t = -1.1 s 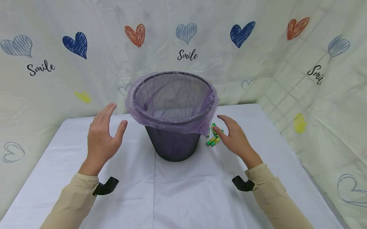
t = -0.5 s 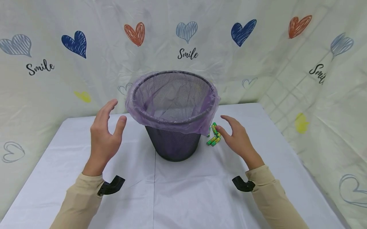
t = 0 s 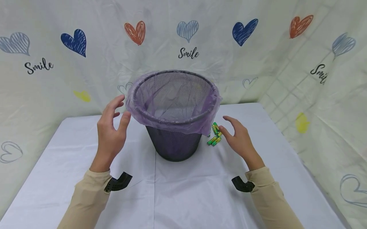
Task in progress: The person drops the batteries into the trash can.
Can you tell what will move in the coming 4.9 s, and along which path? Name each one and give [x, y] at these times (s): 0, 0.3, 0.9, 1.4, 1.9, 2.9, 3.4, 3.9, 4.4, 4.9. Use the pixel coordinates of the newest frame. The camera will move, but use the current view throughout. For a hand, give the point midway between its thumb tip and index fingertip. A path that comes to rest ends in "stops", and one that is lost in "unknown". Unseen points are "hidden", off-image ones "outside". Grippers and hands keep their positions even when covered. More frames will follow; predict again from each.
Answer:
left hand: [131, 104] [132, 100] [141, 95] [146, 99] [144, 101] stops
right hand: [227, 122] [227, 122] [229, 121] [231, 122] [232, 124] [230, 128] [229, 130] [227, 131] stops

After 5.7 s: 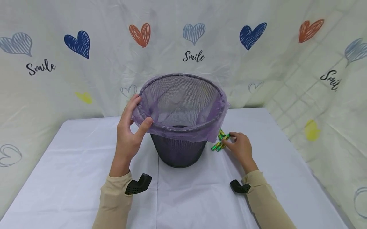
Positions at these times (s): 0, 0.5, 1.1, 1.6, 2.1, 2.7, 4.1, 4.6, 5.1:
green and yellow battery: [225, 137] [226, 135] [228, 129] [232, 124] [234, 121] [236, 121] [236, 114] [235, 111] [235, 107]
right hand: [231, 137] [232, 135] [233, 129] [238, 124] [241, 122] [243, 121] [244, 113] [243, 111] [242, 106]

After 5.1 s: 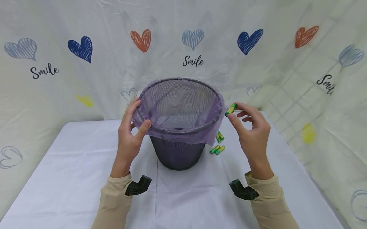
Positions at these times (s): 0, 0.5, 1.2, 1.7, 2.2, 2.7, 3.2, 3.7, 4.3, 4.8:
green and yellow battery: [231, 109] [227, 105] [216, 102] [213, 102] [211, 104] hidden hidden hidden hidden hidden
right hand: [239, 109] [234, 105] [223, 101] [220, 102] [219, 104] [219, 105] [220, 105] [225, 105] [228, 106] [230, 109]

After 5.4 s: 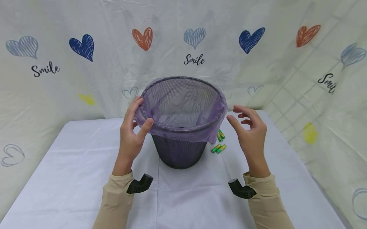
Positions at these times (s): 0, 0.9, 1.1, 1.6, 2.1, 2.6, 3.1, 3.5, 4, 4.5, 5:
right hand: [237, 111] [238, 120] [237, 121] [238, 123] [238, 126] [237, 129] [234, 130] [233, 132] [232, 133] [232, 135] [230, 139]

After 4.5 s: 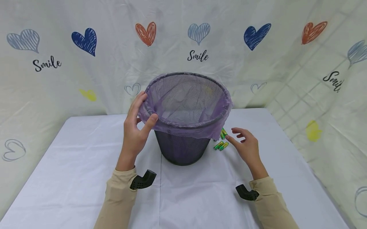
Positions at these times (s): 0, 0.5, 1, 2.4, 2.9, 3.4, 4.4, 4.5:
green and yellow battery: [224, 146] [224, 146] [224, 146] [223, 146] [224, 146] [223, 144] [224, 139] [224, 138]
right hand: [235, 133] [233, 136] [231, 140] [229, 147] [229, 146] [228, 144] [230, 139] [229, 138]

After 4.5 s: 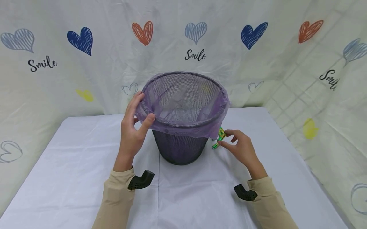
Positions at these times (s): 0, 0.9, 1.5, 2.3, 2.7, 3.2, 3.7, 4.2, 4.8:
green and yellow battery: [221, 137] [233, 125] [232, 124] [235, 124] [235, 124] [235, 124] [236, 124] [237, 124] [233, 117]
right hand: [227, 137] [239, 126] [238, 125] [242, 124] [241, 124] [241, 125] [241, 125] [243, 124] [239, 118]

